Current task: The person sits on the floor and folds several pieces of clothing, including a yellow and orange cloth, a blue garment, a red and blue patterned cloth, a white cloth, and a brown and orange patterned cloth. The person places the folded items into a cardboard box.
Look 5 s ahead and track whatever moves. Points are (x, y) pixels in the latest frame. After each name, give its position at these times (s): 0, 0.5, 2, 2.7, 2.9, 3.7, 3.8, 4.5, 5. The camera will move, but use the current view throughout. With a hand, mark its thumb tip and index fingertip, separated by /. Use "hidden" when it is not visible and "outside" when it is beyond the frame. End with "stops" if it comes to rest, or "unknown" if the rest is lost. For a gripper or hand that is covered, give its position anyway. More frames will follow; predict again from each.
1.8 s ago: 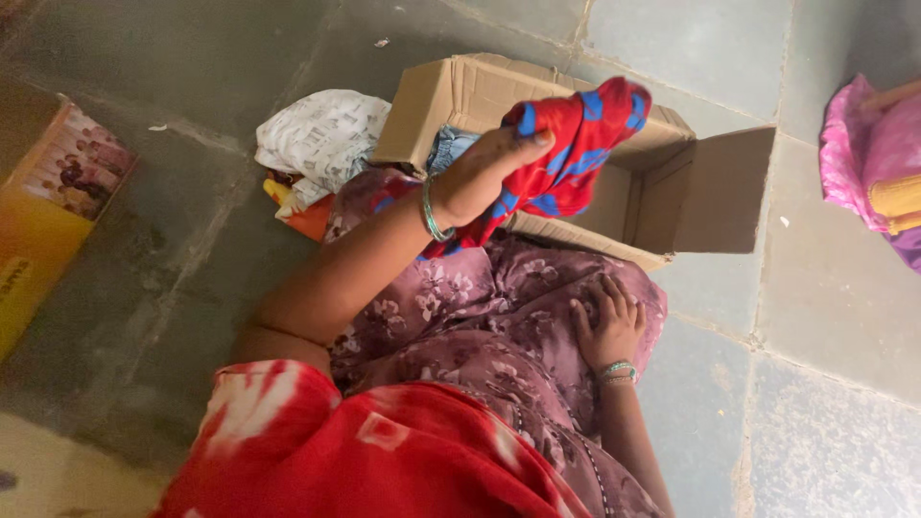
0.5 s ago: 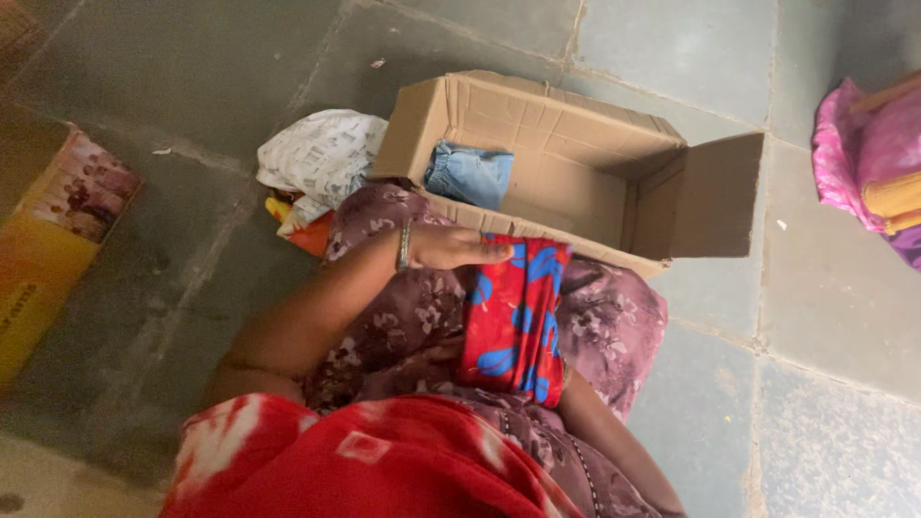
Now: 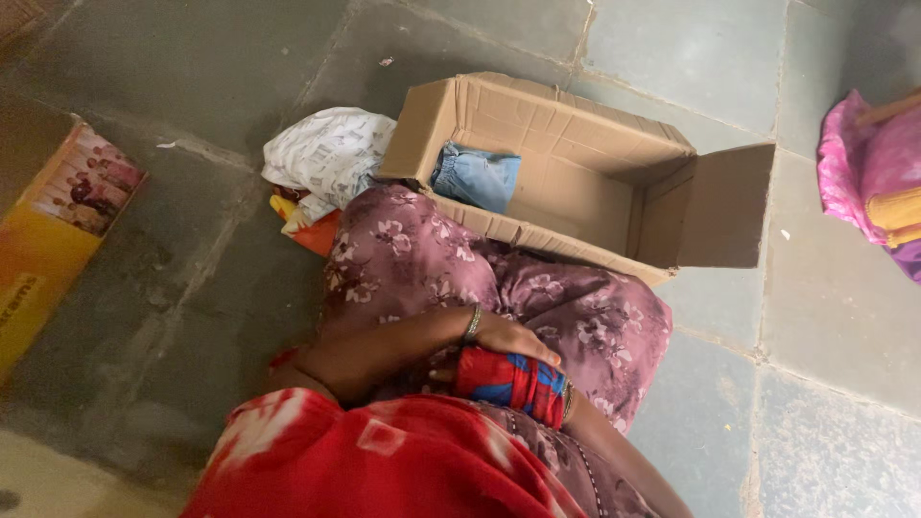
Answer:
red and blue patterned cloth: (515, 386) (526, 376) (534, 346) (552, 122) (484, 158) stops
white printed cloth: (328, 155) (328, 155) (328, 155) (328, 155) (328, 155) (328, 155) (332, 151) (352, 85) (502, 207)
left hand: (549, 359)/(562, 371) (527, 331)/(552, 335) (510, 349)/(525, 322) (420, 228)/(404, 207) (422, 226)/(407, 206) (344, 202)/(341, 160) (340, 189)/(346, 167) (331, 62)/(319, 58) (407, 66)/(405, 78)
right hand: (496, 383)/(471, 360) (511, 393)/(487, 364) (573, 350)/(586, 291) (542, 171)/(552, 134) (501, 204)/(499, 179) (630, 292)/(639, 303) (631, 291)/(639, 302) (631, 288)/(640, 297) (628, 289)/(635, 293)

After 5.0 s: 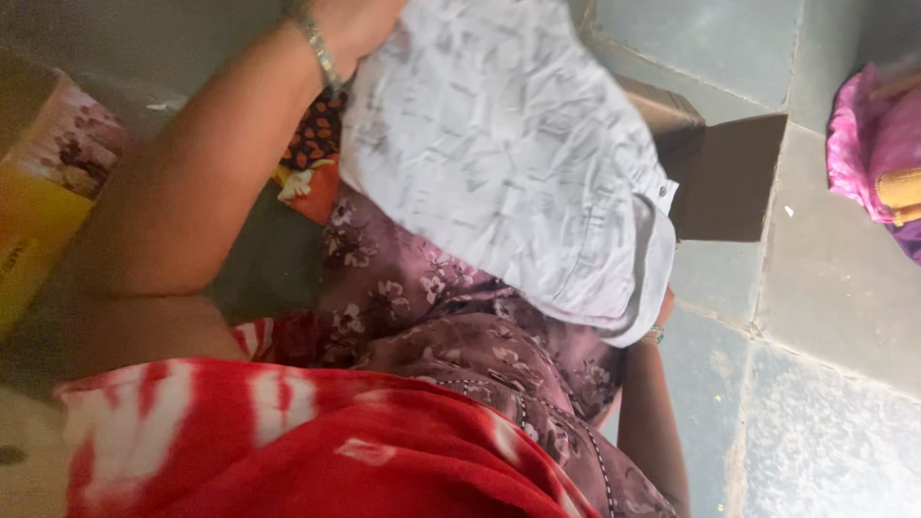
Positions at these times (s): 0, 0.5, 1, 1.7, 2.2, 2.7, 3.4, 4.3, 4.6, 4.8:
white printed cloth: (504, 165) (388, 219) (375, 217) (398, 212) (380, 204) (392, 215) (289, 189) (391, 226) stops
left hand: (410, 9)/(407, 24) (293, 174)/(311, 192) (282, 185)/(316, 194) (310, 209)/(329, 213) (278, 188)/(321, 192) (293, 194)/(328, 197) (179, 139)/(227, 131) (439, 265)/(444, 203) (360, 203)/(327, 180) (353, 209)/(359, 215)
right hand: (626, 264)/(632, 268) (615, 260)/(623, 270) (467, 288)/(464, 293) (500, 281)/(504, 289) (496, 191)/(493, 180) (553, 273)/(562, 260) (598, 265)/(608, 266) stops

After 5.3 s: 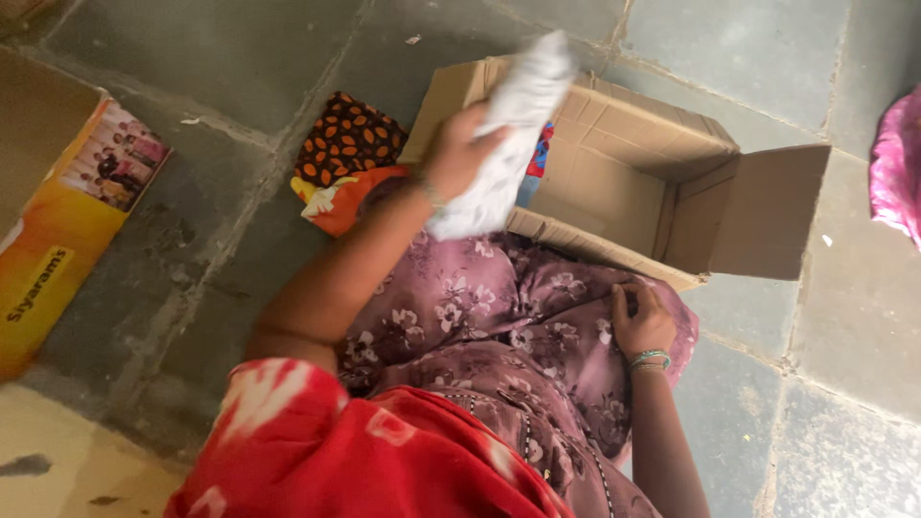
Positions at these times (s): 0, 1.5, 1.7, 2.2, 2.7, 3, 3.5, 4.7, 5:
white printed cloth: (507, 137) (571, 183) stops
brown and orange patterned cloth: (350, 140) (350, 140) (350, 140) (330, 84) (559, 269) (563, 320) (568, 318) (578, 307) (572, 303)
left hand: (506, 135)/(513, 118) (353, 156)/(314, 149) (350, 174)/(325, 163) (315, 75)/(306, 80) (476, 202)/(514, 203) (516, 269)/(536, 276) (519, 301)/(526, 268) (552, 333)/(573, 323) (552, 346)/(541, 337)
right hand: (617, 286)/(625, 288) (617, 288)/(626, 292) (618, 289)/(626, 294) (617, 288)/(625, 293) (615, 297)/(625, 284) (621, 295)/(630, 288) (654, 295)/(651, 297) (618, 363)/(624, 349) (603, 378)/(606, 355)

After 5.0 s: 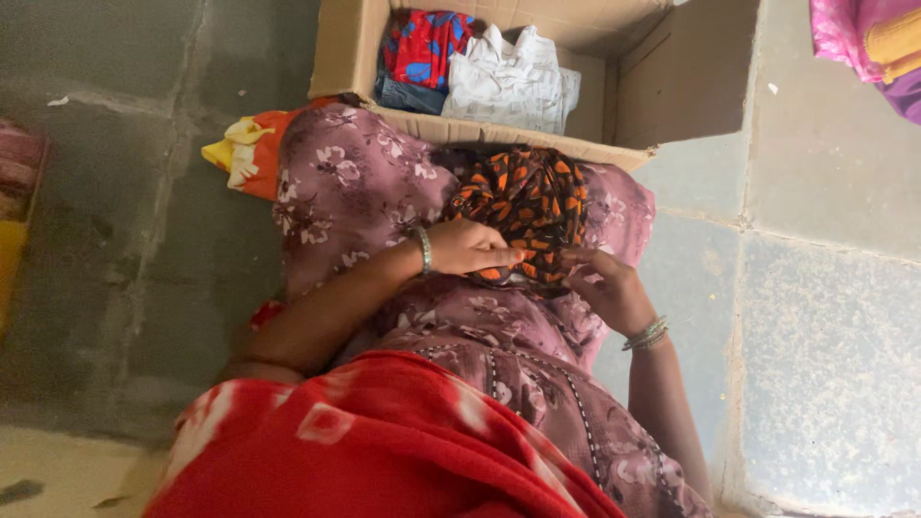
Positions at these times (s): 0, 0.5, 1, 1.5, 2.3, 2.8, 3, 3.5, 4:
brown and orange patterned cloth: (524, 213) (525, 211) (529, 208) (532, 206) (512, 144) (743, 97) (674, 116) (536, 154) (470, 213)
left hand: (512, 261)/(502, 255) (518, 253)/(508, 256) (517, 242)/(532, 236) (476, 239)/(505, 212) (483, 218)/(531, 107) (790, 81)/outside unknown
right hand: (566, 282)/(566, 259) (566, 288)/(555, 267) (559, 271)/(548, 257) (581, 256)/(575, 240) (570, 246)/(570, 235) (450, 239)/(454, 161) (506, 164)/(549, 95) (671, 225)/(692, 211) (685, 289)/(623, 274)

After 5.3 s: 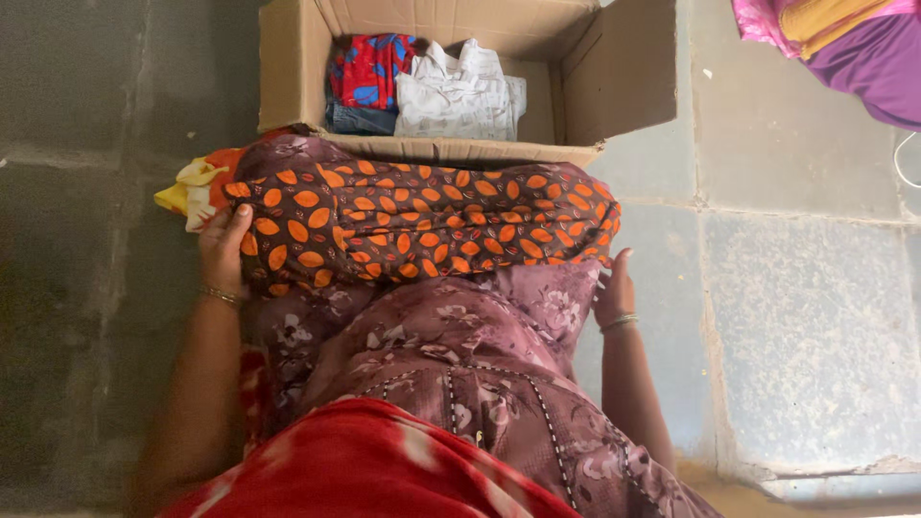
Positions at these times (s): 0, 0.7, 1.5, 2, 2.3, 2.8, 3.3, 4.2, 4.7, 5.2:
brown and orange patterned cloth: (424, 220) (432, 218) (321, 235) (360, 218) (269, 195) (292, 211) (321, 220) (287, 217) (280, 214) (369, 65)
left hand: (243, 209)/(253, 201) (238, 200)/(250, 204) (206, 190)/(256, 187) (299, 226)/(279, 208) (168, 187)/(174, 176) (245, 205)/(247, 174) (318, 213)/(271, 169) (326, 213)/(300, 163) (250, 225)/(251, 221) (357, 62)/(363, 41)
right hand: (629, 250)/(611, 256) (621, 260)/(574, 254) (441, 251)/(422, 205) (537, 205)/(569, 180) (537, 202)/(565, 176) (535, 201)/(566, 177) (501, 214)/(517, 188) (396, 303)/(379, 285) (533, 199)/(545, 203) (542, 198)/(549, 203)

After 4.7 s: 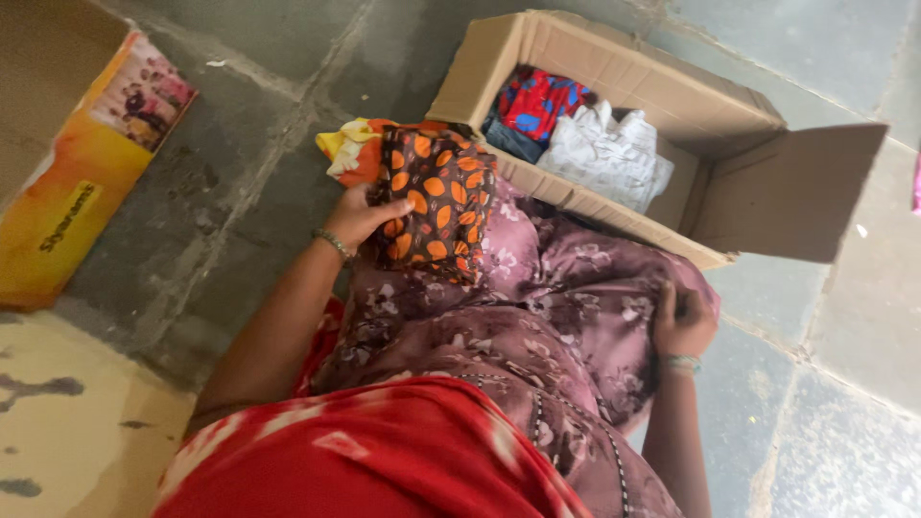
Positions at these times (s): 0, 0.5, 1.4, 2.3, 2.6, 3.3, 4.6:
brown and orange patterned cloth: (435, 199) (575, 109) (547, 120) stops
yellow and orange cloth: (354, 150) (354, 150) (354, 150) (377, 152) (346, 123) (566, 281) (578, 269)
left hand: (410, 198)/(407, 194) (567, 102)/(576, 86) (366, 251)/(353, 218) (391, 182)/(392, 173) (320, 88)/(315, 93) (527, 178)/(540, 186) (518, 221)/(527, 219)
right hand: (658, 282)/(667, 291) (667, 285)/(671, 293) (660, 284)/(666, 292) (663, 308)/(672, 317) (672, 308)/(677, 318) (680, 306)/(683, 310) (698, 299)/(708, 311)

